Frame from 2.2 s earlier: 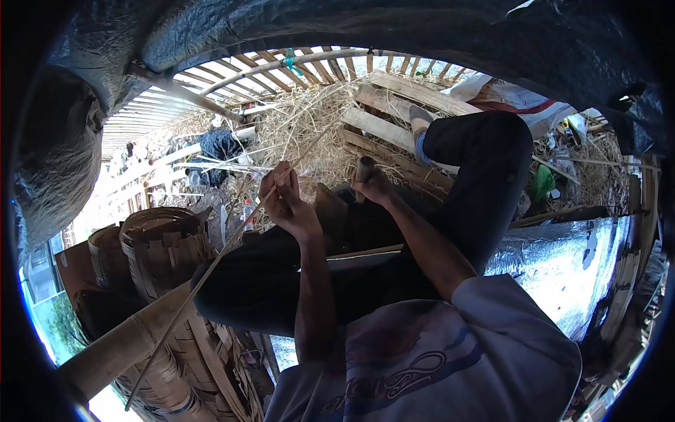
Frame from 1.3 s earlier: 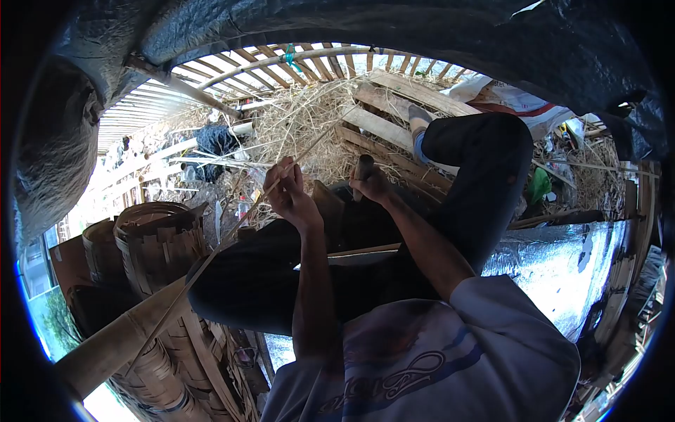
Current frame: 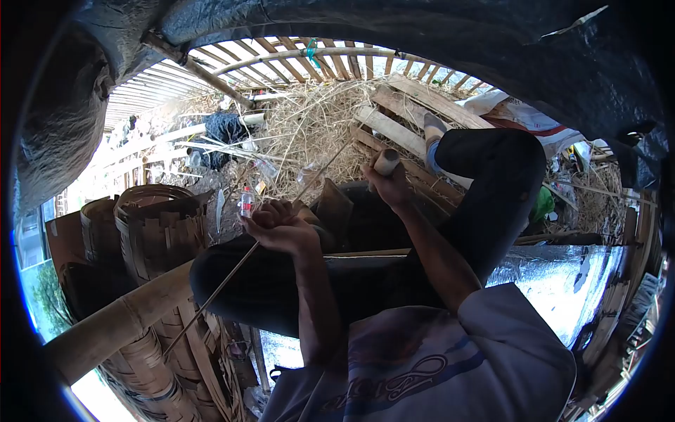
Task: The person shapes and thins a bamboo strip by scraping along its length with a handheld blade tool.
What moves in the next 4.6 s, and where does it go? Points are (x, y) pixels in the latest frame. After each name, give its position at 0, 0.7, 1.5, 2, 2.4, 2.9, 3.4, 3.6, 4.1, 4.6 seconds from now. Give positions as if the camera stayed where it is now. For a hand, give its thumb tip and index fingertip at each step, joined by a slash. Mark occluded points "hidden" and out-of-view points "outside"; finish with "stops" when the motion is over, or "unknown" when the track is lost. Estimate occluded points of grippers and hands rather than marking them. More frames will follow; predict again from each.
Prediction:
long thin bamboo strip: (256, 245) (262, 240) (267, 239) (265, 240) (268, 239) (259, 236) (270, 240) (272, 243) (272, 238) (289, 236)
wooden-handled knife: (383, 169) (402, 173) (375, 207) (364, 194) (365, 187) (376, 182) (404, 190) (423, 205) (376, 205) (380, 181)
left hand: (238, 222)/(269, 228) (255, 210)/(280, 223) (259, 204)/(290, 217) (257, 209)/(288, 219) (256, 207)/(288, 216) (244, 213)/(274, 215) (253, 215)/(285, 217) (253, 221)/(287, 220) (255, 213)/(289, 215) (279, 206)/(310, 213)
right hand: (363, 171)/(369, 174) (416, 159)/(428, 165) (395, 230)/(409, 228) (352, 204)/(368, 202) (347, 197)/(360, 190) (355, 187)/(367, 185) (389, 181)/(401, 181) (448, 204)/(453, 203) (391, 226)/(401, 217) (361, 186)/(377, 184)

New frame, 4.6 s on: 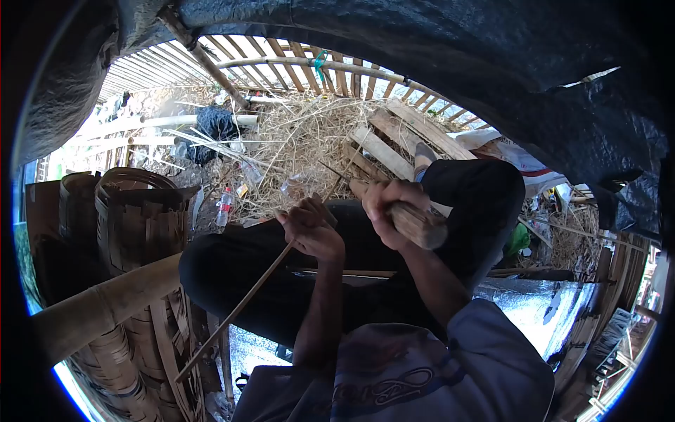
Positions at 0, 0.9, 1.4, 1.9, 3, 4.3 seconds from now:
long thin bamboo strip: (288, 249) (196, 284) (163, 295) (266, 285) (238, 265) (239, 264)
wooden-handled knife: (390, 208) (451, 212) (457, 212) (392, 212) (373, 206) (374, 195)
left hand: (281, 218)/(311, 229) (91, 269)/(130, 309) (46, 279)/(80, 311) (175, 305)/(220, 318) (153, 280)/(191, 300) (155, 275)/(190, 296)
right hand: (371, 210)/(387, 210) (468, 194)/(473, 196) (468, 191)/(472, 190) (383, 196)/(392, 196) (359, 197)/(364, 200) (359, 189)/(364, 188)

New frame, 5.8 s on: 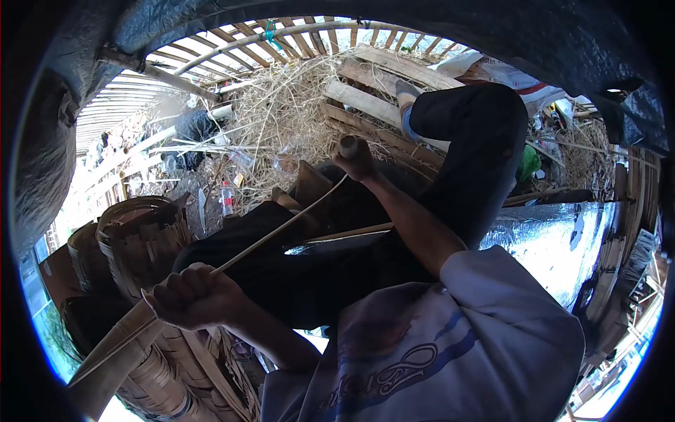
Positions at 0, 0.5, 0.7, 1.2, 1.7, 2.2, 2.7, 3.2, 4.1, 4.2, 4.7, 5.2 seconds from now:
long thin bamboo strip: (224, 267) (223, 266) (222, 266) (216, 267) (212, 265) (213, 261) (210, 262) (211, 261) (212, 257) (211, 257) (236, 239) (225, 237)
wooden-handled knife: (351, 154) (358, 142) (350, 153) (355, 143) (352, 149) (355, 154) (351, 145) (353, 141) (344, 155) (344, 148) (357, 144) (360, 142)
right hand: (333, 158)/(340, 155) (339, 149)/(344, 145) (334, 158)/(340, 154) (338, 146)/(345, 147) (333, 146)/(340, 144) (338, 150)/(343, 151) (335, 149)/(341, 146) (335, 147)/(339, 145) (334, 154)/(340, 150) (331, 154)/(339, 150) (344, 148)/(350, 148) (349, 151)/(355, 153)

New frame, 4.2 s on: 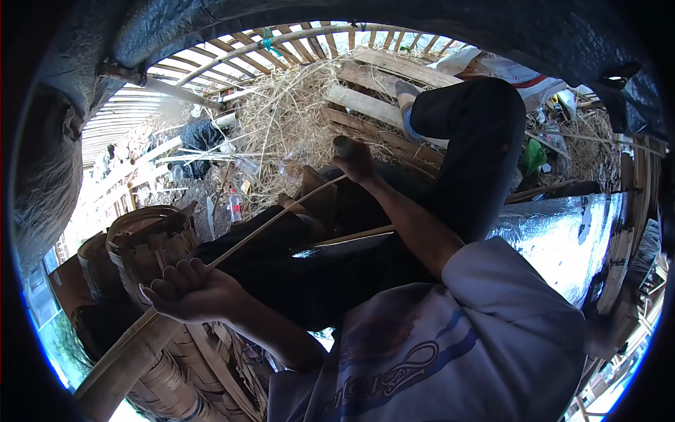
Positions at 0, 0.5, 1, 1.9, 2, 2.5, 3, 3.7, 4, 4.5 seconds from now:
long thin bamboo strip: (215, 263) (238, 245) (228, 244) (180, 187) (176, 204) (155, 155) (126, 144) (140, 106) (147, 101) (149, 96)
wooden-handled knife: (345, 152) (358, 147) (361, 145) (329, 169) (332, 165) (313, 91) (294, 127) (290, 137) (295, 133) (296, 130)
left hand: (145, 286)/(179, 299) (169, 261)/(204, 276) (225, 214)/(254, 227) (260, 168)/(281, 175) (255, 176)/(272, 184) (132, 307)/(110, 251) (243, 199)/(252, 201) (243, 188)/(244, 168) (257, 185)/(242, 165) (262, 182)/(258, 181)
right hand: (332, 159)/(340, 154) (345, 152)/(351, 152) (350, 154)/(356, 156) (329, 190)/(331, 181) (332, 184)/(337, 178) (331, 115)/(341, 100) (308, 150)/(316, 130) (302, 160)/(310, 144) (304, 155)/(311, 141) (307, 152)/(310, 133)

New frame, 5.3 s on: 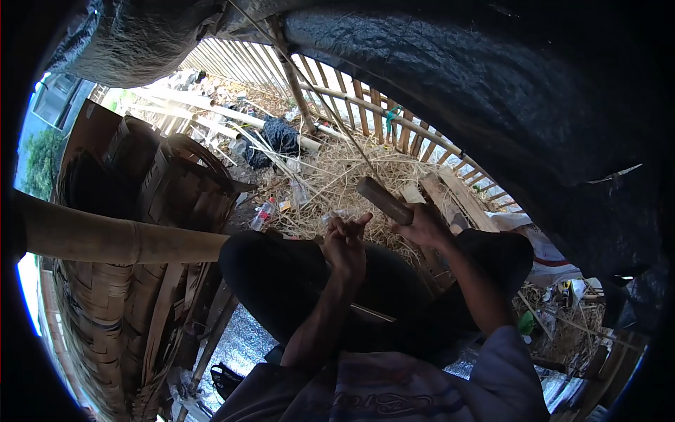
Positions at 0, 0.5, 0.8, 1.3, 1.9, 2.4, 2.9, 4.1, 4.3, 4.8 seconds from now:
long thin bamboo strip: (320, 95) (314, 101) (313, 102) (312, 105) (312, 107) (300, 105) (321, 98) (319, 63) (321, 61) (270, 129)
wooden-handled knife: (394, 209) (392, 209) (391, 210) (391, 210) (390, 211) (388, 212) (391, 209) (397, 204) (399, 204) (380, 235)
left hand: (343, 225)/(342, 231) (344, 225)/(340, 231) (345, 226)/(341, 230) (345, 225)/(341, 231) (347, 225)/(343, 230) (348, 224)/(344, 231) (364, 232)/(368, 232) (431, 326)/(433, 297) (421, 292)/(419, 278) (331, 175)/(334, 155)
right hand: (394, 229)/(401, 217) (392, 228)/(400, 216) (391, 228)/(399, 218) (391, 228)/(398, 219) (391, 229)/(398, 222) (390, 231)/(397, 222) (389, 227)/(396, 216) (395, 223)/(399, 211) (399, 222)/(403, 208) (381, 249)/(383, 236)

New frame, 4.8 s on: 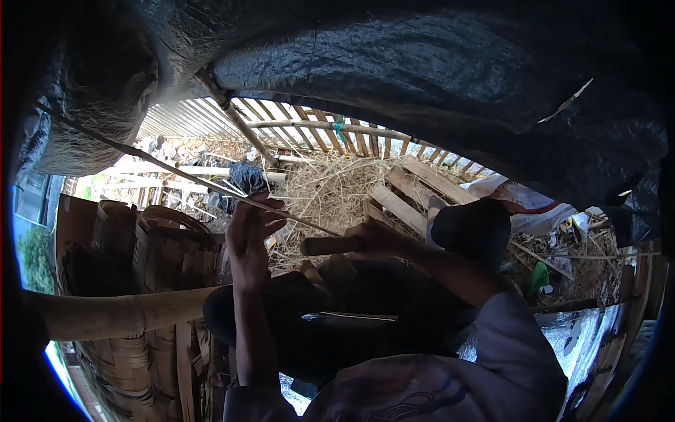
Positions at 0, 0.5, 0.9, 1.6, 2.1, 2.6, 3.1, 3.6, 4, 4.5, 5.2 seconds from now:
long thin bamboo strip: (211, 186) (225, 194) (264, 223) (266, 256) (262, 277) (262, 279) (264, 278) (262, 279) (260, 275) stops
wooden-handled knife: (346, 245) (357, 240) (391, 202) (402, 227) (402, 233) (387, 236) (383, 234) (385, 242) (389, 235) (382, 233) (389, 233)
left hand: (262, 211)/(264, 191) (280, 211)/(282, 212) (327, 248)/(325, 243) (327, 258)/(322, 253) (318, 265)/(313, 266) (316, 267)/(310, 267) stops
right hand: (350, 257)/(350, 245) (364, 252)/(362, 242) (381, 213)/(384, 211) (387, 235)/(391, 233) (389, 238)/(391, 242) (375, 244)/(377, 245) (374, 245)/(376, 245) (375, 249)/(377, 249) (379, 241)/(381, 249) (375, 245)/(379, 246) (380, 247)/(385, 247)

